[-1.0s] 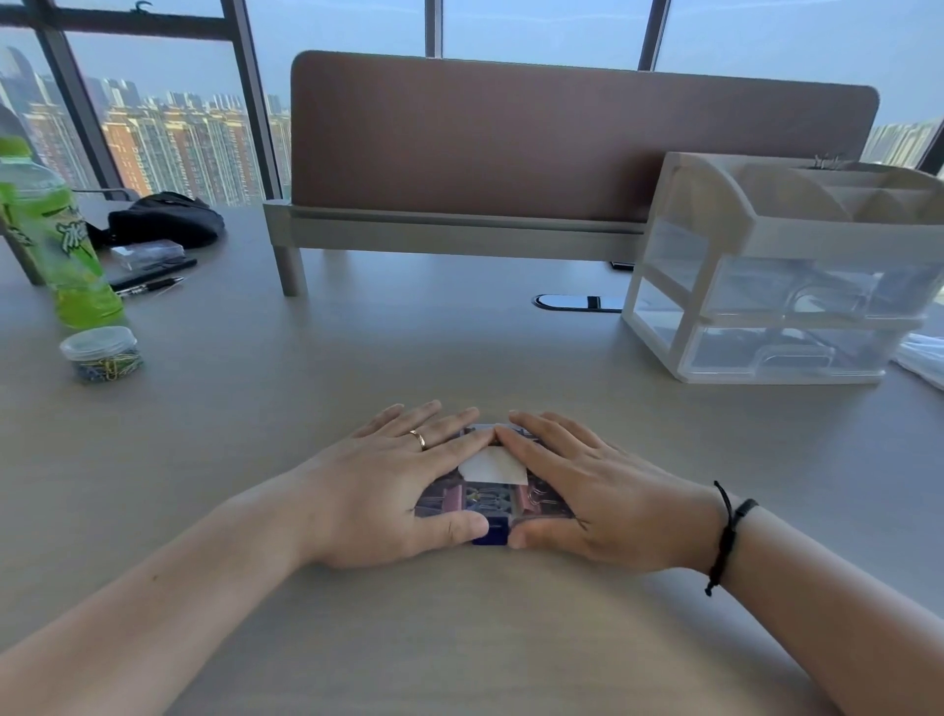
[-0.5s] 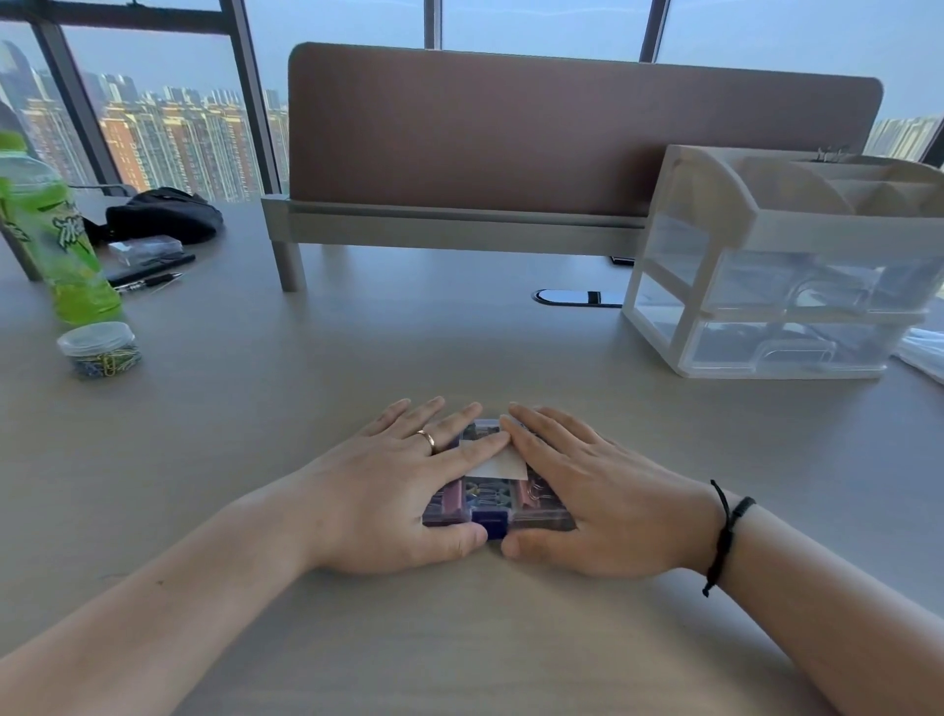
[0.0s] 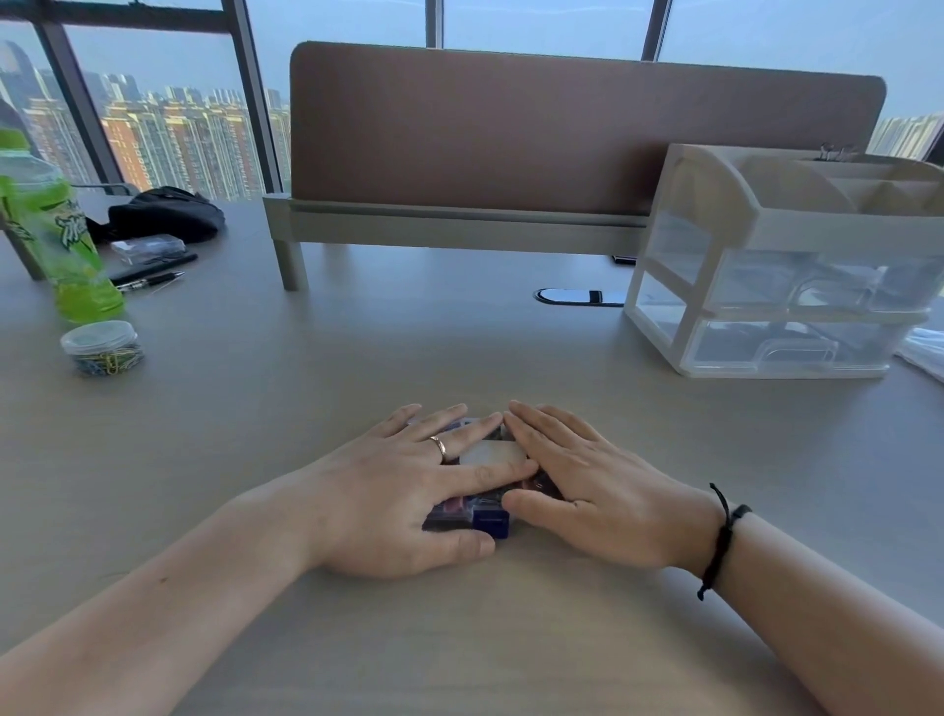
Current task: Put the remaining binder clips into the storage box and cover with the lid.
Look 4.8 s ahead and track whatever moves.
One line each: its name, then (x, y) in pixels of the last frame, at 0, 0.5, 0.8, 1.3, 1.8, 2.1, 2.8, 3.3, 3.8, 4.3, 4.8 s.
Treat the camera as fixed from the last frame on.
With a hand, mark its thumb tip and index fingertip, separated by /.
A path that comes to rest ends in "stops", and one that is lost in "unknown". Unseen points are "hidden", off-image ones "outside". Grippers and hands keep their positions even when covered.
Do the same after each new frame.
small clear plastic storage box with blue latch: (493, 474) (493, 474) (493, 474) (492, 474) (491, 470) (499, 458) (493, 449) (495, 448) (499, 448) (490, 448) (490, 442)
left hand: (497, 537)/(542, 454) (492, 537)/(538, 454) (490, 528)/(542, 458) (489, 537)/(542, 452) (477, 515)/(522, 457) (486, 508)/(513, 439) (489, 464)/(506, 425) (489, 461)/(502, 428) (485, 466)/(492, 429) (476, 498)/(499, 423) (471, 450)/(463, 381)
right hand: (501, 488)/(503, 401) (497, 488)/(498, 401) (495, 493)/(496, 404) (501, 535)/(500, 406) (507, 519)/(487, 418) (509, 499)/(494, 430) (502, 458)/(509, 461) (506, 472)/(528, 487) (501, 464)/(517, 439) (501, 491)/(493, 401) (492, 498)/(489, 398)

